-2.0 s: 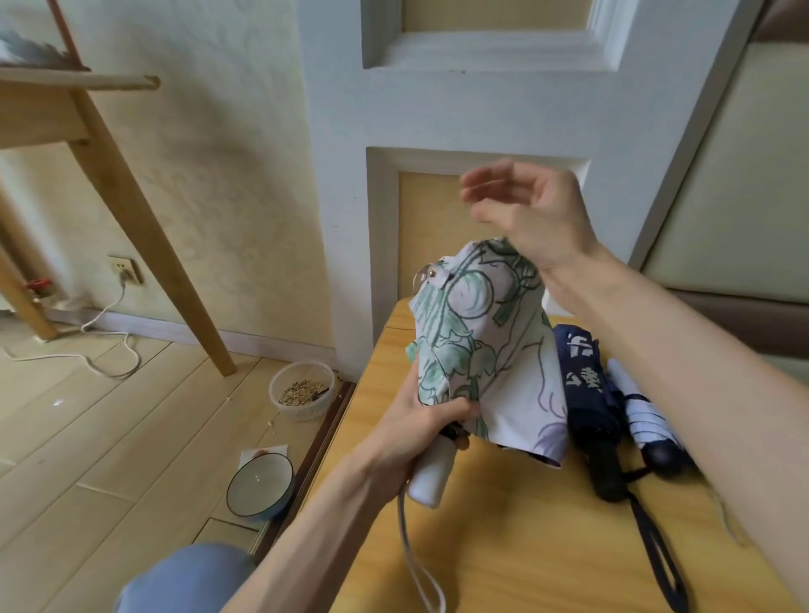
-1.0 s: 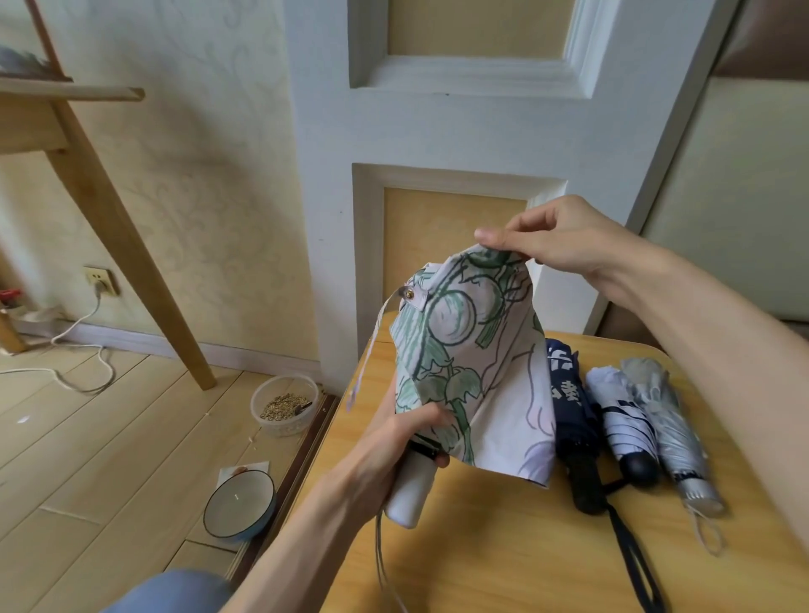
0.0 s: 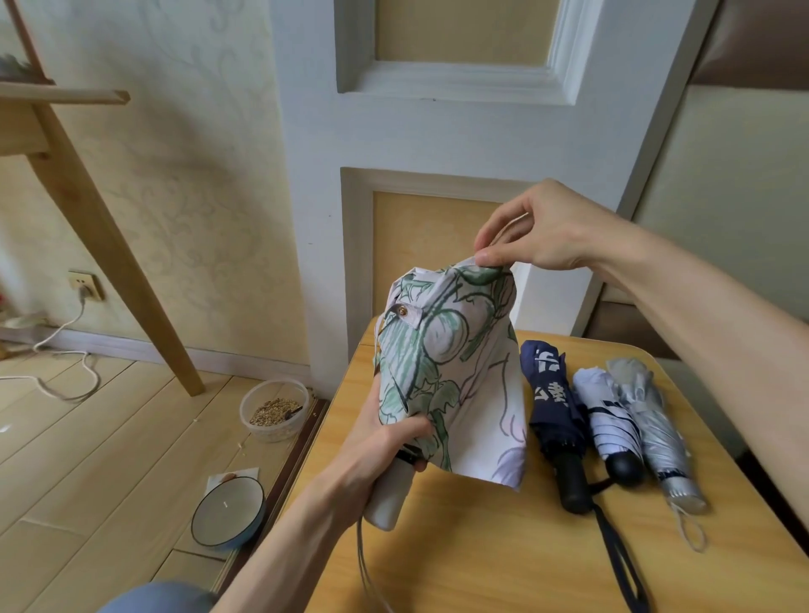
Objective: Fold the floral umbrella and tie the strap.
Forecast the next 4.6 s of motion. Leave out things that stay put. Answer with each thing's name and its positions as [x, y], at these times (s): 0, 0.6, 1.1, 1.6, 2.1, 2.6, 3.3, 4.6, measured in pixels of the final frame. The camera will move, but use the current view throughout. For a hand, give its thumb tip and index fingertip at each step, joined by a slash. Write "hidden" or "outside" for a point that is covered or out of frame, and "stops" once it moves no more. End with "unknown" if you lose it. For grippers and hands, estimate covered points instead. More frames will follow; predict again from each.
floral umbrella: [446, 377] [433, 379] [435, 380] [441, 391] [439, 393] [435, 398] [437, 399] [442, 367]
left hand: [433, 435]/[426, 375] [422, 439]/[411, 388] [419, 440]/[415, 396] [450, 440]/[425, 389] [447, 396]/[427, 393] [441, 396]/[432, 395] [442, 394]/[432, 394] [418, 398]/[424, 441]
right hand: [475, 261]/[479, 254] [452, 244]/[448, 259] [435, 243]/[431, 232] [421, 299]/[413, 292] [392, 318]/[385, 314] [356, 335]/[379, 333] [349, 340]/[368, 344] [458, 289]/[444, 282]

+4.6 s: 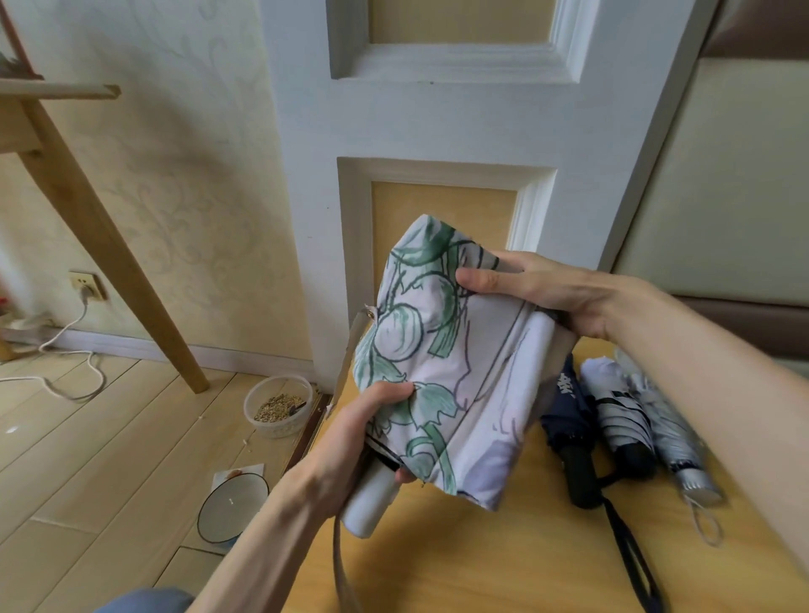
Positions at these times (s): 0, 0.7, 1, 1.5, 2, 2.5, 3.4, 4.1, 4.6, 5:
floral umbrella: [442, 360] [465, 348] [463, 353] [408, 338] [415, 334] [424, 336] [407, 332] [424, 339] [404, 324] [423, 316]
left hand: [418, 393]/[425, 437] [414, 370]/[375, 310] [473, 415]/[403, 309] [442, 388]/[381, 322] [392, 381]/[393, 399] [423, 370]/[394, 388] [409, 357]/[389, 369] [415, 369]/[397, 376] [406, 362]/[379, 364] [417, 360]/[383, 344]
right hand: [458, 278]/[444, 272] [461, 263]/[475, 268] [442, 261]/[452, 265] [477, 277]/[475, 256] [520, 292]/[516, 288] [509, 293]/[533, 305] [577, 370]/[565, 336] [557, 397]/[573, 375] [529, 414]/[526, 361] [503, 277]/[511, 269]

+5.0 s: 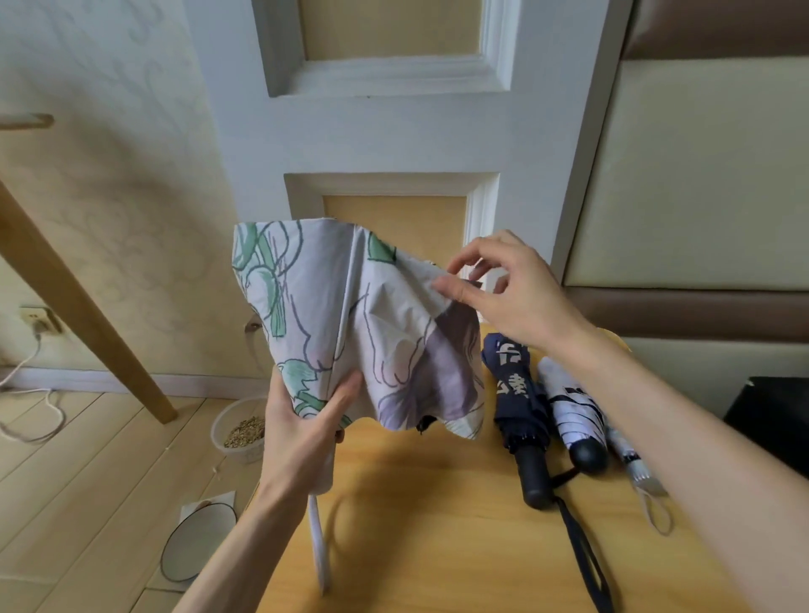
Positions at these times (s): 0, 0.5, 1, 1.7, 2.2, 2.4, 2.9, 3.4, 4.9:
floral umbrella: [360, 329] [361, 342] [357, 328] [330, 332] [329, 335] [336, 328] [365, 348] [390, 364] [386, 355]
left hand: [358, 374]/[325, 361] [362, 386]/[324, 370] [356, 380]/[327, 366] [373, 400]/[368, 379] [374, 402]/[359, 376] [377, 403]/[353, 388] [378, 401]/[364, 385] [399, 428]/[380, 408] [400, 426]/[382, 410]
right hand: [434, 284]/[445, 275] [449, 287]/[461, 285] [432, 309]/[428, 292] [384, 303]/[365, 311] [431, 300]/[417, 303] [454, 298]/[440, 298] [478, 381]/[486, 355] [502, 413]/[509, 371] [529, 410]/[530, 375]

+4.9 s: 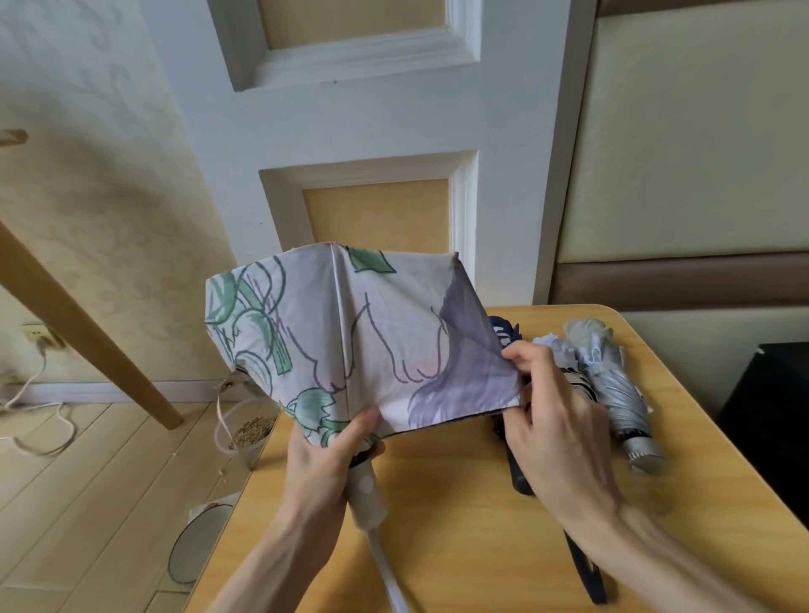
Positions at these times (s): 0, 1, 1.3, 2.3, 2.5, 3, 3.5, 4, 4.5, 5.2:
floral umbrella: [360, 346] [411, 378] [407, 374] [407, 396] [407, 391] [395, 377] [399, 380] [382, 369] [396, 375] [391, 388]
left hand: [379, 418]/[363, 403] [400, 443]/[377, 421] [397, 436]/[368, 411] [421, 499]/[407, 453] [428, 472]/[417, 454] [354, 424]/[394, 434] [379, 408]/[391, 427] [338, 375]/[371, 427] [337, 383]/[359, 407] [393, 452]/[372, 381]
right hand: [513, 394]/[509, 357] [534, 347]/[534, 352] [508, 372]/[522, 347] [380, 268]/[393, 271] [369, 265]/[387, 268] [372, 319]/[391, 248] [373, 263]/[417, 279] [385, 281]/[406, 267] [397, 310]/[405, 301] [369, 300]/[385, 303]

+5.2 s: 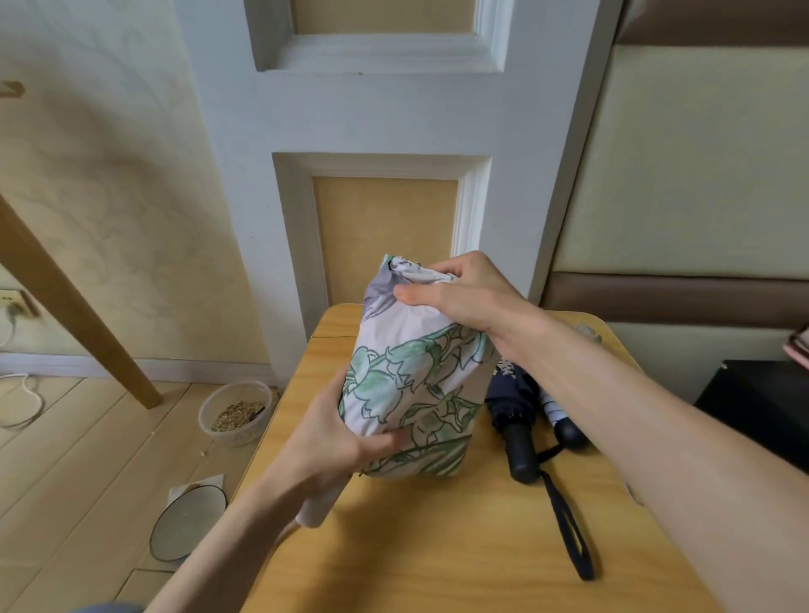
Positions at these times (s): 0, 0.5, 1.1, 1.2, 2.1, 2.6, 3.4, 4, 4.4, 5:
floral umbrella: [407, 377] [408, 364] [424, 377] [433, 380] [396, 352] [393, 347] [411, 353] [428, 371] stops
left hand: [405, 436]/[387, 369] [400, 417]/[384, 394] [412, 429]/[395, 408] [412, 435]/[397, 408] [409, 401]/[398, 387] [389, 392]/[377, 382] [397, 398]/[372, 387] [408, 410]/[386, 387] [396, 412]/[379, 387] [429, 424]/[384, 388]
right hand: [394, 292]/[406, 295] [468, 302]/[468, 303] [507, 351]/[495, 352] [512, 364]/[502, 366] [466, 396]/[472, 376] [526, 390]/[535, 386] [507, 356]/[500, 355] [529, 337]/[535, 329] [523, 357]/[517, 351] [526, 335]/[527, 319]

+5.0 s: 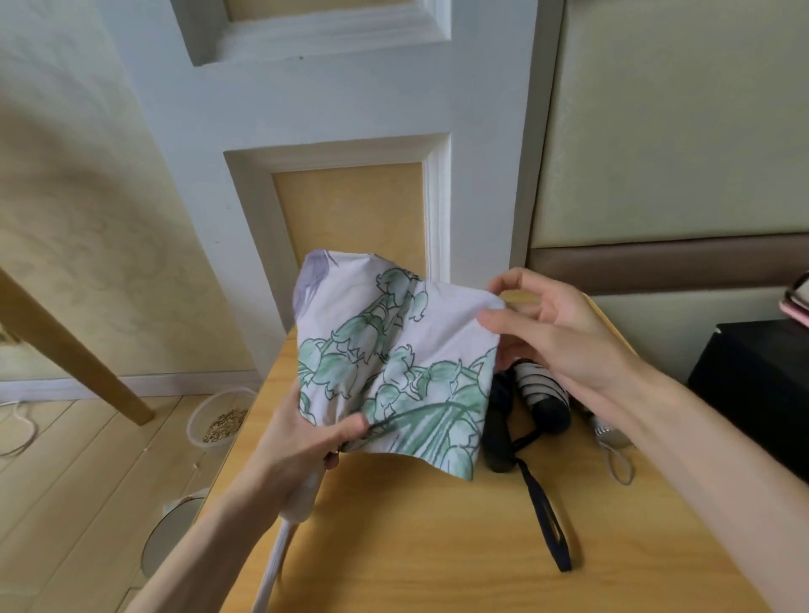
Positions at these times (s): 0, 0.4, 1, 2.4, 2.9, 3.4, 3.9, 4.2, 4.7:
floral umbrella: [386, 364] [364, 362] [322, 346] [349, 344] [354, 334] [344, 341] [357, 352] [352, 344] [345, 344]
left hand: [384, 421]/[347, 386] [388, 468]/[378, 401] [321, 406]/[359, 406] [301, 369]/[317, 397] [366, 401]/[307, 307] [364, 404]/[344, 376] [363, 403]/[357, 394] [344, 382]/[346, 377] [357, 384]/[358, 368]
right hand: [482, 318]/[483, 300] [383, 270]/[382, 272] [285, 251]/[307, 219] [361, 284]/[379, 283] [343, 267]/[366, 272] [378, 233]/[376, 240] [411, 379]/[418, 366] [444, 341]/[443, 323] [427, 364]/[431, 361]

